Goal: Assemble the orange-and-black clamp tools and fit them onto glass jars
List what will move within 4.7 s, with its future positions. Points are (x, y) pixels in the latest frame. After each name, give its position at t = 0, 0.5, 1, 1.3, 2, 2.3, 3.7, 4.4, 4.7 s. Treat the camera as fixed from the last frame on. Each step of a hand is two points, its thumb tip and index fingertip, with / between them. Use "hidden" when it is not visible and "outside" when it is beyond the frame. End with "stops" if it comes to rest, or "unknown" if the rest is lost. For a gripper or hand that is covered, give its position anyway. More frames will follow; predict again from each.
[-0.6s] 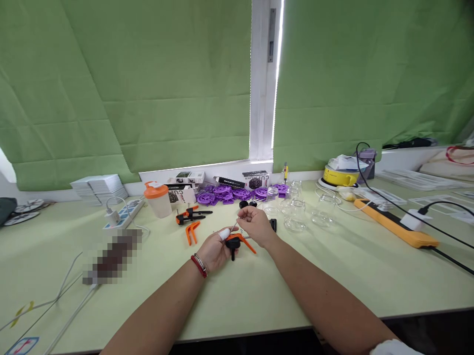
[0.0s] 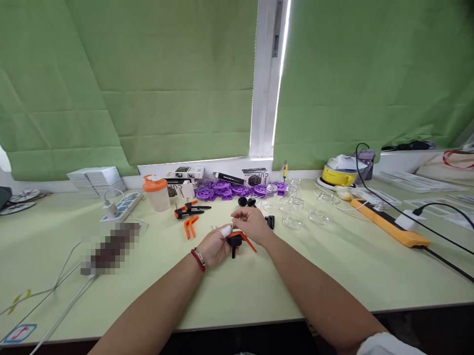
black clamp head with orange lever: (235, 241) (230, 242) (230, 241) (228, 234) (206, 219) (206, 218) (212, 223) stops
thin metal rod: (233, 226) hidden hidden hidden (206, 204) (206, 205) (214, 206) stops
black tube handle: (273, 222) (273, 222) (273, 222) (273, 222) hidden hidden (236, 229) stops
left hand: (235, 226)/(239, 226) (232, 226)/(235, 225) (234, 229)/(238, 226) (237, 233)/(235, 226) (218, 219)/(211, 216) (217, 219)/(211, 216) (223, 231)/(217, 220) stops
right hand: (233, 221)/(232, 218) (229, 237)/(229, 235) (230, 241)/(224, 237) (231, 228)/(227, 222) (263, 218)/(264, 216) (261, 218)/(264, 218) (232, 233)/(233, 232) stops

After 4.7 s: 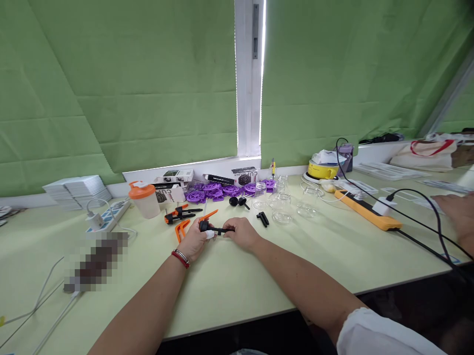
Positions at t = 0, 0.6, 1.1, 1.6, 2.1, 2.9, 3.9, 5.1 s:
black clamp head with orange lever: (204, 226) (204, 225) (207, 226) (209, 225) (211, 216) (211, 215) (215, 224) (219, 230)
thin metal rod: (205, 209) (206, 209) (208, 209) hidden hidden hidden (190, 231) (189, 235)
black tube handle: (228, 230) (228, 230) (226, 231) (224, 232) (225, 235) (226, 235) (228, 240) (226, 242)
left hand: (215, 233)/(210, 223) (216, 233)/(210, 223) (218, 234)/(212, 223) (209, 220)/(206, 215) (228, 241)/(210, 203) (227, 241)/(210, 206) (228, 245)/(217, 207) (230, 247)/(223, 213)
right hand: (225, 235)/(222, 233) (225, 236)/(222, 234) (224, 236)/(216, 233) (221, 237)/(212, 231) (217, 234)/(215, 228) (218, 232)/(216, 228) (215, 234)/(216, 232) (216, 235)/(216, 235)

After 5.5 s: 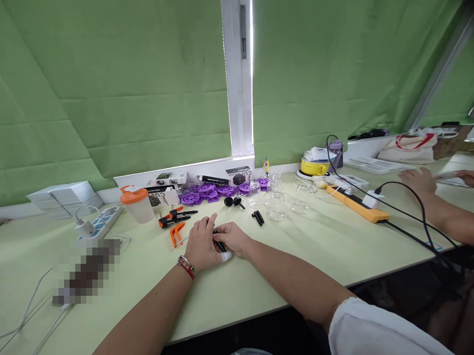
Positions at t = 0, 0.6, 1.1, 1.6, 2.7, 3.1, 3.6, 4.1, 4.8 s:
black clamp head with orange lever: (215, 233) (203, 224) (201, 233) (207, 242) (213, 242) stops
thin metal rod: (184, 240) (185, 250) (187, 260) (185, 266) (190, 259) stops
black tube handle: (221, 246) (210, 234) hidden hidden (211, 232) stops
small metal screw: hidden hidden (227, 225) (228, 230) (216, 226) hidden hidden hidden hidden
left hand: (226, 250)/(217, 214) (215, 237)/(205, 208) (197, 219)/(205, 217) (208, 225)/(217, 231) (215, 223)/(219, 236) stops
right hand: (210, 238)/(211, 238) (211, 223)/(212, 229) (231, 222)/(228, 220) (229, 230)/(227, 231) (214, 233)/(215, 231) (213, 235)/(214, 232) (212, 239)/(215, 233) stops

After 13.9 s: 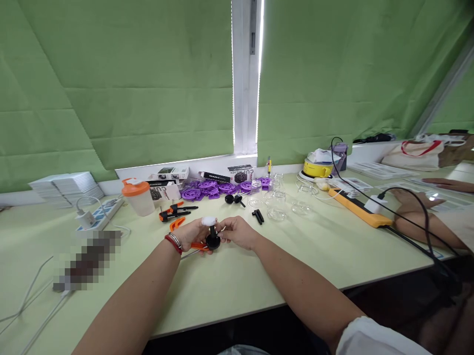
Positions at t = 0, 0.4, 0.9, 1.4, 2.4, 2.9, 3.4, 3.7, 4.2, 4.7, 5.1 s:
black clamp head with orange lever: (213, 241) (212, 240) (213, 239) (212, 239) (212, 240) (211, 239) (211, 238) (211, 223) (203, 205) (198, 207) (195, 210)
black tube handle: (212, 229) (212, 229) (213, 229) (212, 228) (213, 230) (211, 227) (211, 228) (213, 220) (215, 210) (208, 210) (205, 212)
left hand: (218, 219)/(223, 233) (218, 220)/(223, 234) (218, 220)/(223, 235) (218, 219)/(222, 233) (218, 220)/(222, 235) (215, 217)/(222, 233) (218, 218)/(224, 234) (221, 228)/(218, 214) (200, 219)/(190, 194) (185, 216)/(188, 211) (184, 216)/(187, 213)
right hand: (218, 236)/(216, 233) (216, 236)/(216, 233) (216, 234)/(215, 232) (217, 234)/(215, 230) (217, 234)/(219, 230) (214, 234)/(216, 230) (215, 233)/(214, 231) (217, 223)/(219, 231) (216, 213)/(220, 217) (213, 211)/(213, 212) (208, 212)/(210, 214)

